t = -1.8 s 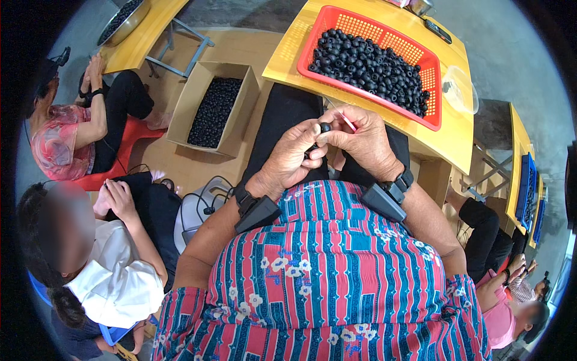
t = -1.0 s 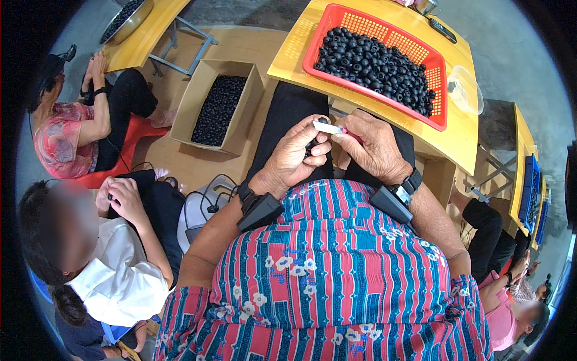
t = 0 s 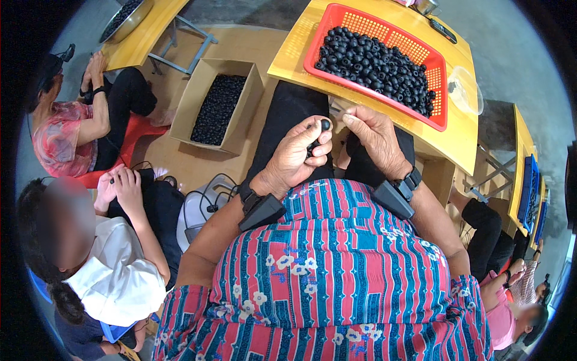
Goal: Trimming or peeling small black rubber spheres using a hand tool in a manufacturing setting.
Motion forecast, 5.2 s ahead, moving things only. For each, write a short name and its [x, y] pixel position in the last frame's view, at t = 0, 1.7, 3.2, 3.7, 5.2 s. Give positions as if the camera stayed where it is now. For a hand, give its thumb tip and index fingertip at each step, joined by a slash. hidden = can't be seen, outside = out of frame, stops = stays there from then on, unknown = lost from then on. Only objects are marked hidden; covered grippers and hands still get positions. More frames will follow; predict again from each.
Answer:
small knife with pink handle: [343, 111] [346, 133] [351, 119] [343, 124] [400, 91]
black rubber sphere: [325, 125] [326, 123] [296, 105] [196, 110] hidden
handful of black rubber spheres: [312, 147] [312, 145] [287, 130] [193, 115] hidden
left hand: [316, 122]/[326, 125] [319, 124]/[328, 124] [284, 104]/[295, 107] [188, 102]/[195, 101] [341, 123]/[351, 109]
right hand: [346, 120]/[341, 119] [344, 141]/[342, 132] [353, 126]/[354, 128] [349, 130]/[351, 130] [380, 105]/[380, 96]

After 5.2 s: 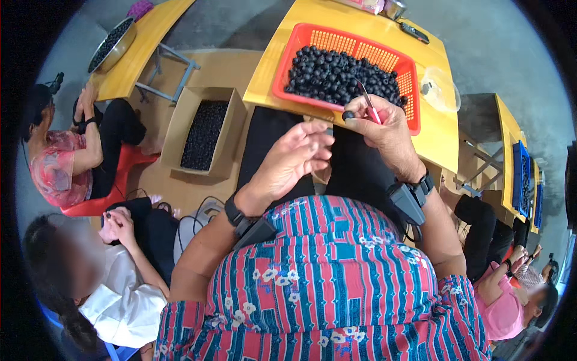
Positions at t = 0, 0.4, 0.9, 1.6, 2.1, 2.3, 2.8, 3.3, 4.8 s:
small knife with pink handle: [370, 104] [344, 131] [343, 140] [321, 148] [323, 147] [327, 137] [329, 146] [328, 153] [337, 137]
black rubber sphere: [348, 116] [323, 145] [322, 149] [304, 142] [309, 146] [308, 147] [310, 148] [306, 142] [305, 145]
left hand: [314, 143]/[324, 127] [315, 148]/[321, 138] [317, 146]/[328, 148] [300, 144]/[307, 140] [304, 147]/[311, 145] [304, 147]/[311, 146] [305, 146]/[314, 143] [297, 146]/[307, 139] [299, 143]/[308, 144]
right hand: [351, 120]/[350, 112] [324, 154]/[326, 142] [325, 161]/[325, 145] [323, 157]/[324, 149] [329, 155]/[324, 153] [334, 141]/[330, 141] [316, 156]/[310, 139] [317, 157]/[314, 147] [323, 145]/[320, 132]

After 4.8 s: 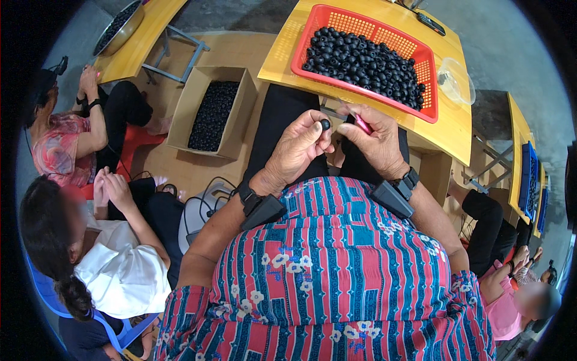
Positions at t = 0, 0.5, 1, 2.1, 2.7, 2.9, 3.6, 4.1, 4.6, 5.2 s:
small knife with pink handle: [357, 118] [344, 125] [352, 122] [347, 113] [340, 132] [340, 132] [347, 116] [336, 115] [348, 58] [336, 50]
black rubber sphere: [325, 125] [325, 123] [327, 123] [323, 126] [321, 122] [320, 123] [320, 124] [325, 133] [312, 137] [309, 141]
right hand: [343, 125]/[340, 113] [331, 133]/[329, 119] [333, 132]/[330, 119] [347, 128]/[344, 117] [341, 141]/[338, 129] [340, 143]/[339, 131] [345, 127]/[345, 122] [323, 128]/[323, 116] [346, 68]/[344, 58] [337, 58]/[333, 48]

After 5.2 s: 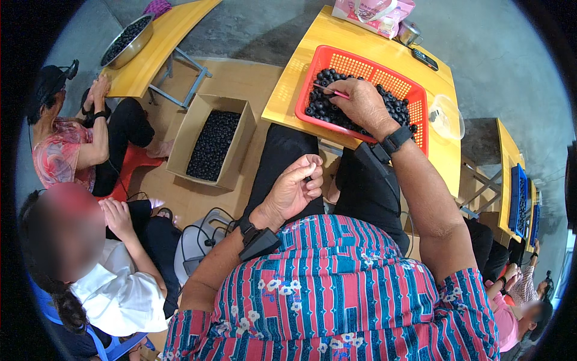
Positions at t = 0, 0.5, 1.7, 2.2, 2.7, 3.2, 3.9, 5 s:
small knife with pink handle: [334, 91] [333, 95] [337, 155] [331, 166] [326, 163] [326, 160] [332, 142] [347, 110]
black rubber sphere: hidden hidden [321, 163] [314, 157] [311, 155] [310, 153] [308, 152] [308, 168]
left hand: [312, 163]/[318, 163] [315, 164]/[320, 164] [313, 157]/[330, 156] [306, 157]/[317, 160] [304, 156]/[315, 158] [303, 155]/[313, 155] [300, 151]/[308, 157] [305, 159]/[313, 164]
right hand: [334, 99]/[331, 89] [341, 101]/[336, 97] [322, 169]/[318, 159] [331, 174]/[330, 166] [327, 170]/[327, 159] [326, 170]/[326, 159] [332, 155]/[330, 148] [335, 123]/[332, 126]

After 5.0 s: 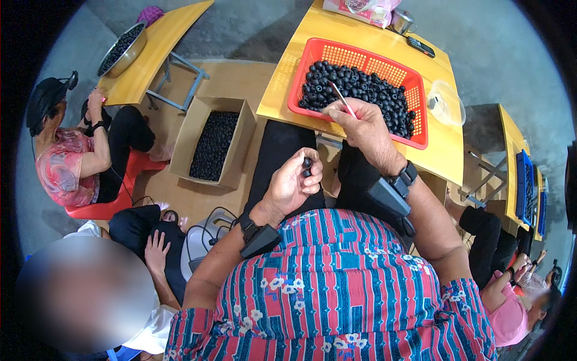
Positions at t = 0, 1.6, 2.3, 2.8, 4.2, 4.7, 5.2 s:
small knife with pink handle: [343, 100] [330, 148] [324, 158] [326, 159] [316, 159] [318, 162] [329, 88]
right hand: [332, 114]/[329, 118] [323, 165]/[320, 154] [328, 166]/[328, 158] [329, 166]/[329, 160] [316, 165]/[312, 149] [319, 163]/[315, 153] [328, 98]/[322, 84]

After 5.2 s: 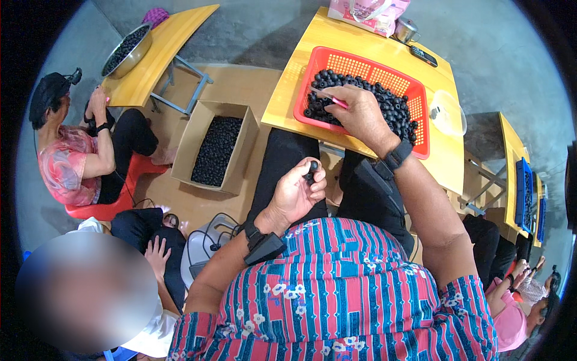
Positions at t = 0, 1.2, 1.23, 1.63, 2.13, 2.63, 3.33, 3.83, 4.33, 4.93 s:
small knife with pink handle: [332, 98] [354, 135] [353, 138] [341, 152] [337, 149] [332, 166] [331, 167] [343, 160] [331, 170] [361, 118]
black rubber sphere: hidden [338, 146] [337, 150] [326, 165] [321, 160] [318, 160] [318, 161] [320, 165] [317, 165] [315, 166]
right hand: [330, 109]/[325, 94] [346, 149]/[339, 141] [344, 157]/[338, 150] [333, 170]/[328, 168] [326, 165]/[326, 162] [335, 176]/[335, 163] [334, 176]/[335, 164] [330, 169]/[328, 154] [330, 173]/[324, 160] [350, 122]/[349, 112]

